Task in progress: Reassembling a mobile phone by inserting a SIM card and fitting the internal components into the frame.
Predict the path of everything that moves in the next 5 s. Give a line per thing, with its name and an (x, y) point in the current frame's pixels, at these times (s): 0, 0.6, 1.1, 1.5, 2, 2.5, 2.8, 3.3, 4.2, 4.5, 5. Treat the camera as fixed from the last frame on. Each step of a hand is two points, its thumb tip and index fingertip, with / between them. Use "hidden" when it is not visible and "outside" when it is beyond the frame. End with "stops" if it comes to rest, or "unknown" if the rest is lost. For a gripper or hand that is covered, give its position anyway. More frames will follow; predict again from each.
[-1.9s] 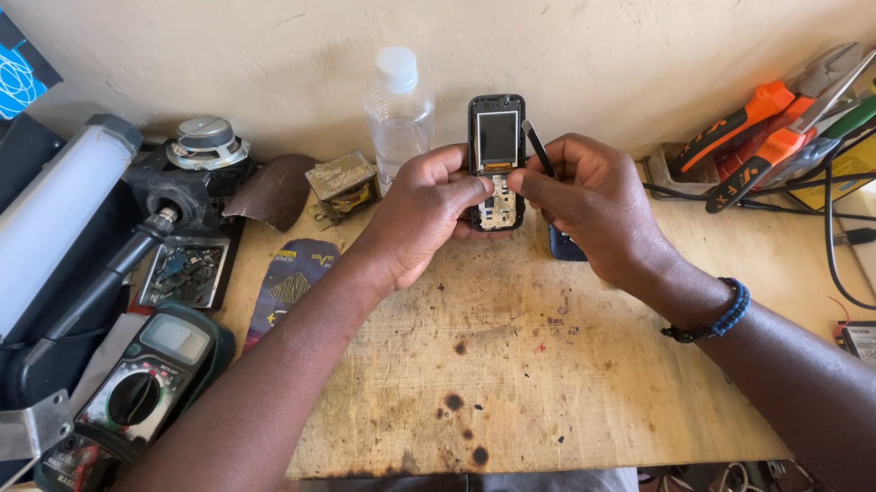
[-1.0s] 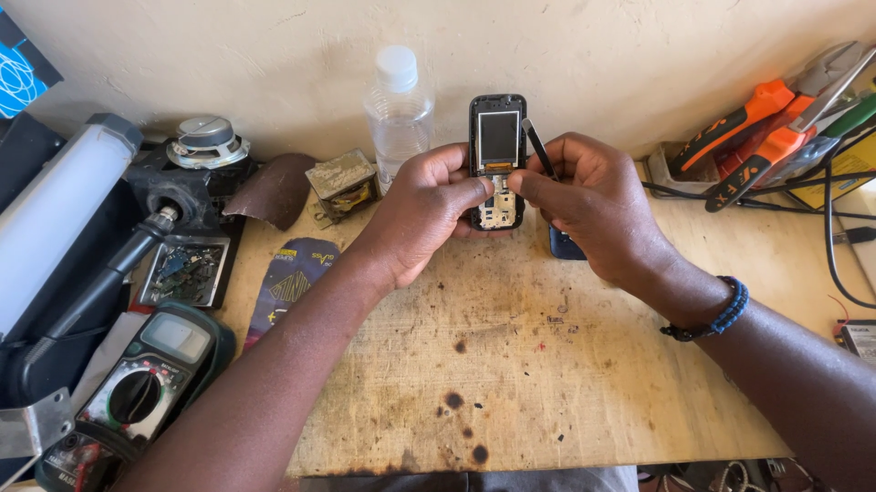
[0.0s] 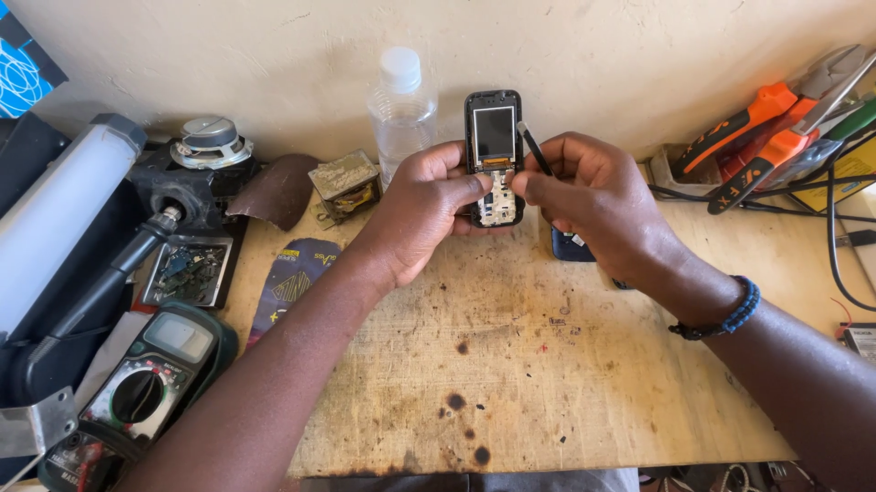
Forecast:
left hand: (492, 180)/(508, 165) (498, 217)/(512, 159) (501, 216)/(512, 164) (498, 217)/(514, 162) (498, 218)/(513, 162) (499, 217)/(514, 162) (500, 219)/(518, 161) (498, 219)/(520, 158) (504, 177)/(514, 163) stops
right hand: (515, 179)/(522, 178) (508, 203)/(522, 170) (509, 204)/(525, 170) (509, 205)/(525, 171) (509, 204)/(524, 170) (516, 176)/(523, 174) (521, 172)/(529, 178) (520, 173)/(530, 177) stops

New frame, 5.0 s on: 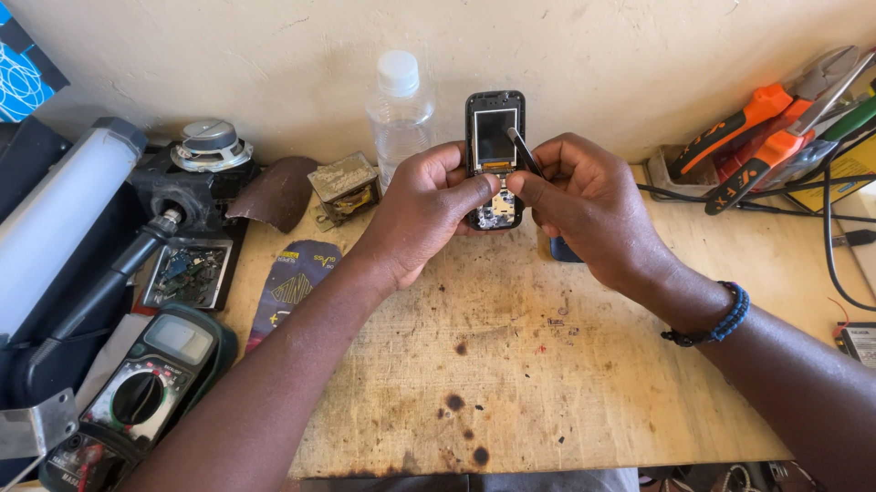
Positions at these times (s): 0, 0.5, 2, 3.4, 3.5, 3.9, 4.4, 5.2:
black mobile phone with exposed keypad board: (495, 161) (495, 160) (492, 157) (492, 156) (493, 156) (489, 155) (495, 159) (497, 181)
black tweezers: (530, 160) (531, 159) (529, 171) (528, 171) (528, 171) (526, 168) (526, 163) (605, 126)
left hand: (498, 178)/(511, 169) (501, 189)/(514, 162) (492, 191)/(505, 167) (493, 194)/(507, 168) (498, 197)/(508, 170) (499, 206)/(506, 165) (507, 199)/(511, 169) (514, 206)/(516, 186)
right hand: (512, 178)/(524, 183) (513, 177)/(526, 180) (500, 208)/(516, 173) (500, 209)/(515, 172) (500, 210)/(516, 172) (514, 199)/(516, 174) (507, 186)/(518, 180) (602, 156)/(606, 162)

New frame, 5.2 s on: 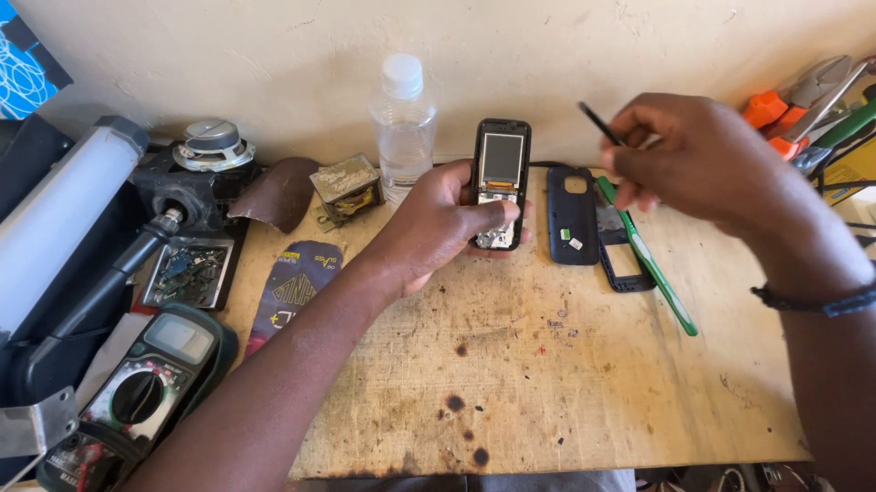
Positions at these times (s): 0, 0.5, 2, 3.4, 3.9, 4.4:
black mobile phone with exposed keypad board: (500, 184) (494, 186) (500, 168) stops
black tweezers: (606, 131) (649, 206) (669, 229) stops
left hand: (516, 209)/(518, 190) (513, 222)/(509, 188) (506, 197)/(521, 171) (498, 198)/(510, 164) (495, 198)/(507, 167) (502, 201)/(514, 167)
right hand: (603, 161)/(606, 166) (705, 231)/(680, 222) (517, 196)/(504, 186) (510, 230)/(491, 178) (515, 217)/(499, 181) (514, 204)/(497, 181)

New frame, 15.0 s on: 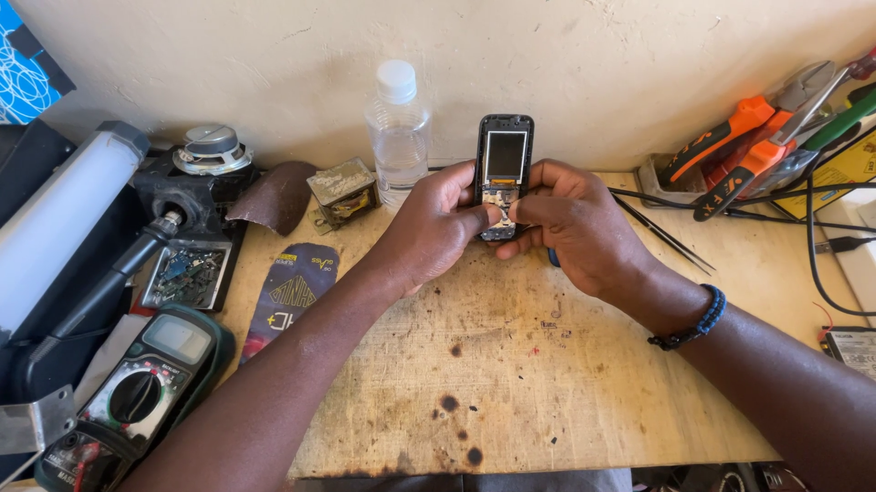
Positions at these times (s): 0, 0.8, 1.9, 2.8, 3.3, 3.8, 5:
black mobile phone with exposed keypad board: (504, 179) (505, 179) (505, 180) (503, 178) (507, 161) (504, 162) (507, 168)
left hand: (500, 209)/(519, 171) (499, 209)/(518, 174) (501, 211)/(520, 175) (500, 205)/(520, 170) (497, 190)/(514, 172) (503, 186)/(516, 182) (495, 178)/(493, 215)
right hand: (509, 211)/(499, 195) (509, 211)/(499, 194) (508, 212)/(497, 195) (508, 210)/(495, 193) (515, 194)/(500, 172) (513, 194)/(496, 171) (511, 182)/(498, 179)

